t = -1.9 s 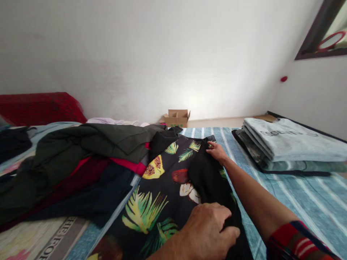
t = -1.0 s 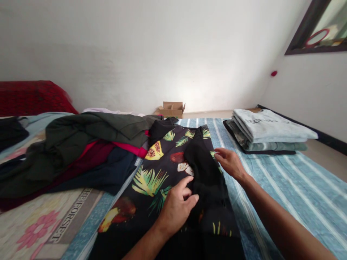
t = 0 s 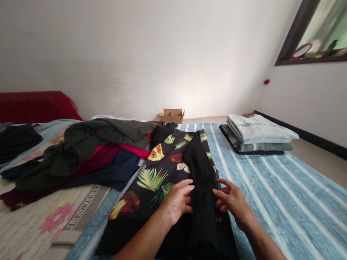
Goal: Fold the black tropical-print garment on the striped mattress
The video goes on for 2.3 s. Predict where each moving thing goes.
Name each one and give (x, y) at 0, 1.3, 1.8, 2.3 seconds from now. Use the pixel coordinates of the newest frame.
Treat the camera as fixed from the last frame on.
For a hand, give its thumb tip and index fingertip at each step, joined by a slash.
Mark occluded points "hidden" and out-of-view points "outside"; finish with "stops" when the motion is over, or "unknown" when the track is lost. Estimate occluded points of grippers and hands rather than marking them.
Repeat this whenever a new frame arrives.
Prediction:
left hand: (194, 188)/(193, 182) (187, 166)/(186, 163) (207, 169)/(207, 166) (213, 171)/(207, 162)
right hand: (212, 190)/(216, 182) (213, 185)/(219, 193) (212, 189)/(215, 193) (209, 199)/(214, 201)

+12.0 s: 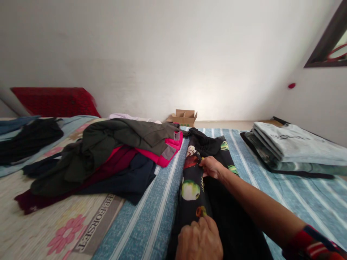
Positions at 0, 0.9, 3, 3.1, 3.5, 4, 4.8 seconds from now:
black tropical-print garment: (210, 189) (212, 188) (213, 176) (212, 175) (208, 170) (209, 168) (210, 171)
right hand: (197, 165)/(197, 165) (196, 151)/(200, 152) (190, 222)/(187, 193) (190, 219)/(187, 192) (200, 185)/(198, 185) unknown

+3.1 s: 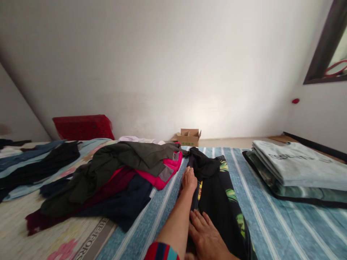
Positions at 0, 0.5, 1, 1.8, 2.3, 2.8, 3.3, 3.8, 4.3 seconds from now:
black tropical-print garment: (210, 200) (209, 194) (209, 191) (212, 195) (211, 194) (210, 193) (210, 195) (212, 197) (213, 196)
left hand: (190, 174)/(193, 168) (193, 176)/(195, 169) (194, 175)/(195, 170) (195, 175)/(197, 170) (195, 174)/(196, 170) (195, 173)/(196, 169) (197, 171)/(196, 169) stops
right hand: (183, 254)/(182, 220) (194, 211)/(193, 212) unknown

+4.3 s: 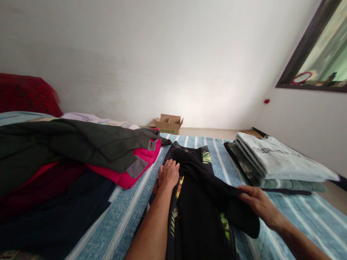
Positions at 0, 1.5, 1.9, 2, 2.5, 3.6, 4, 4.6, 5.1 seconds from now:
black tropical-print garment: (194, 195) (194, 200) (191, 199) (191, 199) (192, 201) stops
left hand: (178, 165)/(176, 162) (183, 165)/(175, 161) stops
right hand: (237, 193)/(234, 194) (245, 199)/(242, 199) (199, 162)/(203, 166) (199, 161)/(202, 164) (192, 168)/(194, 168) (191, 181)/(187, 176) (192, 179)/(190, 178) (196, 176)/(193, 175) (189, 189)/(189, 194)

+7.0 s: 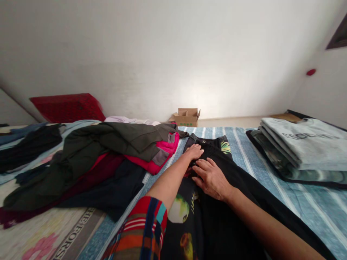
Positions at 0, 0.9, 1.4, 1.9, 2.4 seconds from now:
black tropical-print garment: (206, 194) (209, 186) stops
right hand: (194, 178)/(193, 170) (256, 184)/(258, 183) (266, 194)/(274, 198) (270, 205)/(258, 190) (195, 243)/(189, 228)

